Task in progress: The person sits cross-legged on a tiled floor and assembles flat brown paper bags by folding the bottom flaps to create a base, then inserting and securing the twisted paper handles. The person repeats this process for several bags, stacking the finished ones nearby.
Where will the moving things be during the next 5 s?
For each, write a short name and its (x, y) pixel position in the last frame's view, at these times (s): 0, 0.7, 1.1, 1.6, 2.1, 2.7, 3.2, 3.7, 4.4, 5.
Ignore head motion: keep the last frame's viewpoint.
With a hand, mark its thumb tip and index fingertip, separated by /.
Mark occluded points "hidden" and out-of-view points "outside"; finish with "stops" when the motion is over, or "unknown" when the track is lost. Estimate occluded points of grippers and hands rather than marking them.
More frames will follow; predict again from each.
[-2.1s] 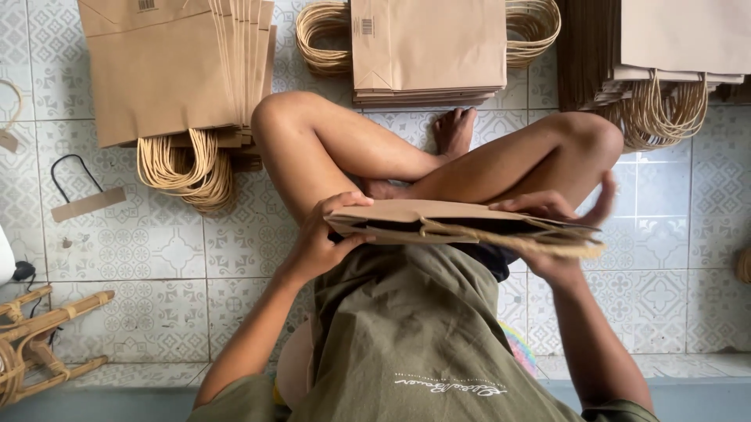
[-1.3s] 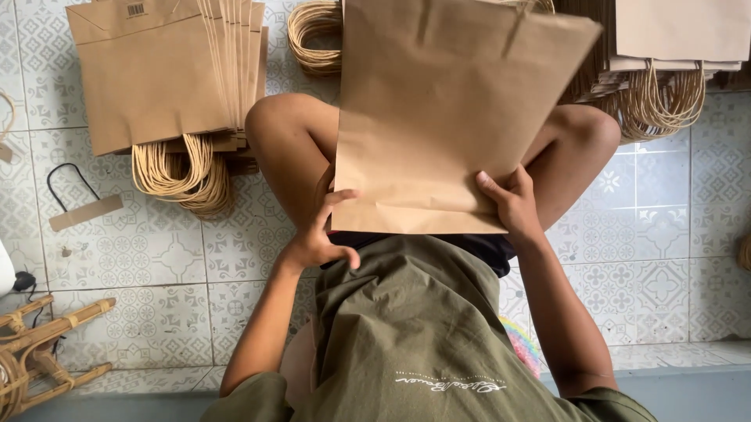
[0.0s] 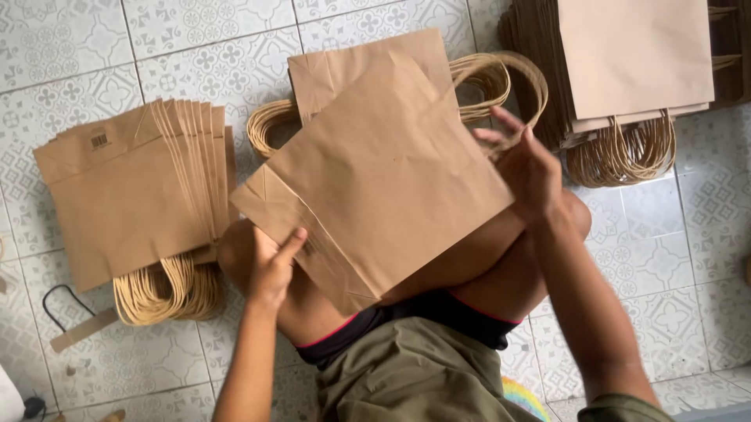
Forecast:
brown paper bag with twisted handles: (375, 182) (370, 82) (371, 92) (374, 89) (371, 92) (377, 97) (380, 97) (378, 104) (389, 101) (389, 101)
left hand: (307, 229)/(275, 202) (306, 110)/(279, 76) (309, 113)/(282, 78) (303, 101)/(280, 76) (320, 107)/(299, 77) (348, 111)/(332, 78) (344, 119)/(327, 87) (346, 117)/(330, 86) (351, 124)/(329, 92) (181, 231)/(165, 220)
right hand: (531, 127)/(492, 104) (501, 17)/(496, 30) (492, 36)/(495, 32) (480, 43)/(494, 24) (434, 84)/(443, 47) (435, 87)/(442, 50) (309, 91)/(317, 60) (412, 53)/(428, 27) (393, 119)/(403, 85) (238, 82)/(235, 71)

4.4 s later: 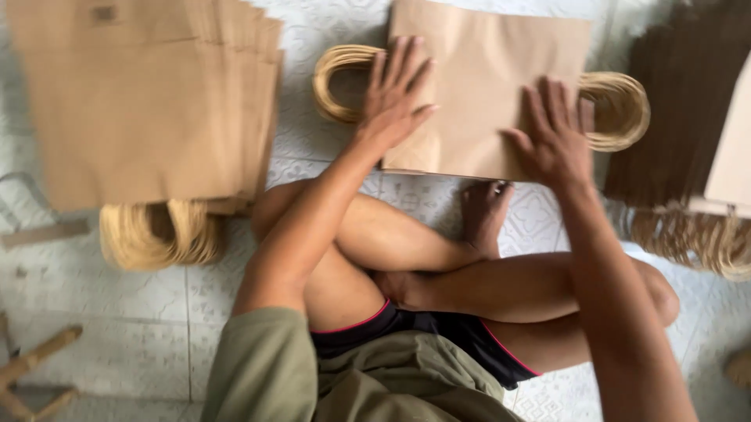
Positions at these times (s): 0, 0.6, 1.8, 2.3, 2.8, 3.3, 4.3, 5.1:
brown paper bag with twisted handles: (117, 100) (117, 100) (220, 172) (464, 358) outside outside (514, 394) (501, 403)
left hand: (439, 105)/(430, 55) (222, 216)/(207, 203) (92, 309)/(98, 304) (257, 301)/(239, 288) outside outside outside outside
right hand: (507, 132)/(529, 86) (326, 7)/outside (317, 108)/(317, 104) outside outside outside outside outside

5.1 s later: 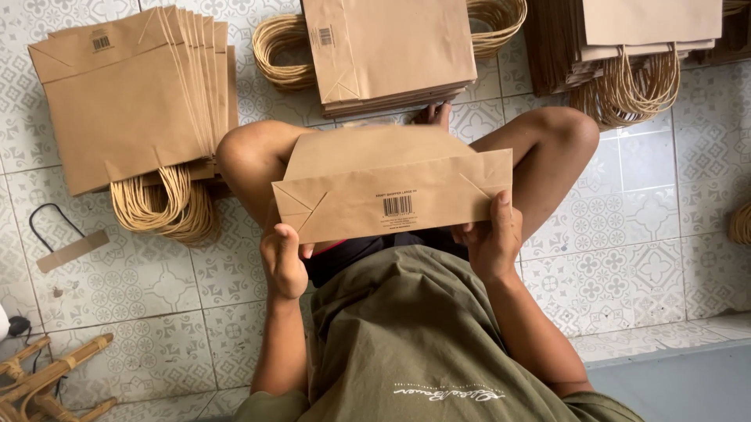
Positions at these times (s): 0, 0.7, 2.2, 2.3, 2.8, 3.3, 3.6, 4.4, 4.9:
brown paper bag with twisted handles: (393, 178) (398, 175) (394, 183) (395, 183) (390, 185) (392, 184) (397, 201) (384, 193) (381, 204)
left hand: (279, 220)/(315, 256) (290, 218)/(303, 185) (295, 223)/(319, 243) (299, 222)/(310, 233) (292, 205)/(285, 165) (298, 194)/(317, 223) (303, 196)/(321, 227) (276, 202)/(279, 237) (289, 253)/(292, 269)
right hand: (512, 190)/(468, 230) (522, 187)/(471, 228) (525, 210)/(477, 227) (521, 206)/(479, 234) (516, 217)/(474, 242) (516, 130)/(519, 143) (352, 205)/(380, 205) (488, 206)/(470, 203) (516, 171)/(493, 201)

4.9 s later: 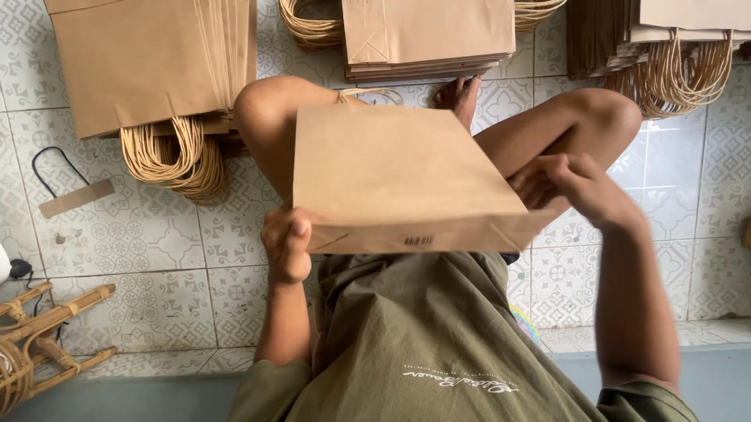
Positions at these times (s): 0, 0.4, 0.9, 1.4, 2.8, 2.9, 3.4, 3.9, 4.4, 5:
brown paper bag with twisted handles: (401, 182) (434, 149) (421, 116) (415, 136) (405, 68) (403, 60) (423, 49) (425, 43) (425, 53) (420, 63)
left hand: (305, 225)/(306, 241) (336, 258)/(351, 253) (362, 169)/(332, 131) (372, 118)/(354, 81) (359, 56)/(359, 75) (362, 57)/(362, 80) (380, 128)/(391, 125) (383, 147)/(407, 130) (390, 136)/(405, 117) (384, 143)/(401, 125)
right hand: (547, 158)/(517, 188) (526, 133)/(525, 108) (506, 140)/(503, 119) (472, 144)/(464, 139) (436, 71)/(428, 58) (412, 54)/(431, 55) outside outside outside outside

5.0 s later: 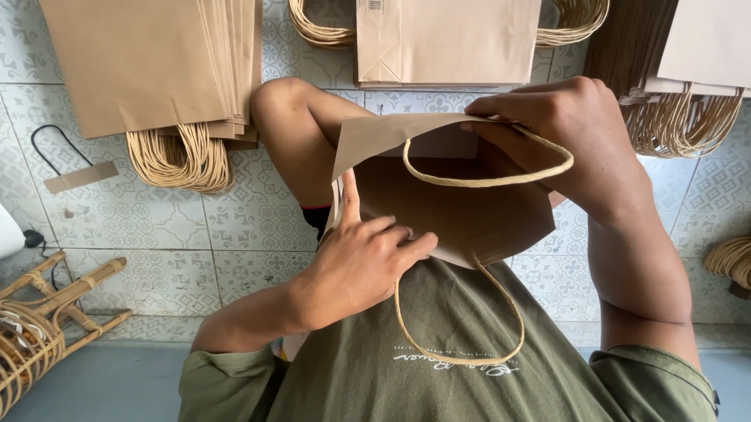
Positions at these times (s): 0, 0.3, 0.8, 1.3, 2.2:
brown paper bag with twisted handles: (444, 190) (440, 180) (434, 185) (444, 179) (425, 186)
left hand: (400, 248)/(417, 237) (427, 288)/(413, 285) (355, 211)/(353, 189) (362, 208)/(348, 181) (349, 199)/(336, 203)
right hand: (481, 123)/(478, 108) (476, 131)/(475, 125) (482, 143)/(476, 135) (515, 205)/(538, 123) (488, 214)/(504, 195)

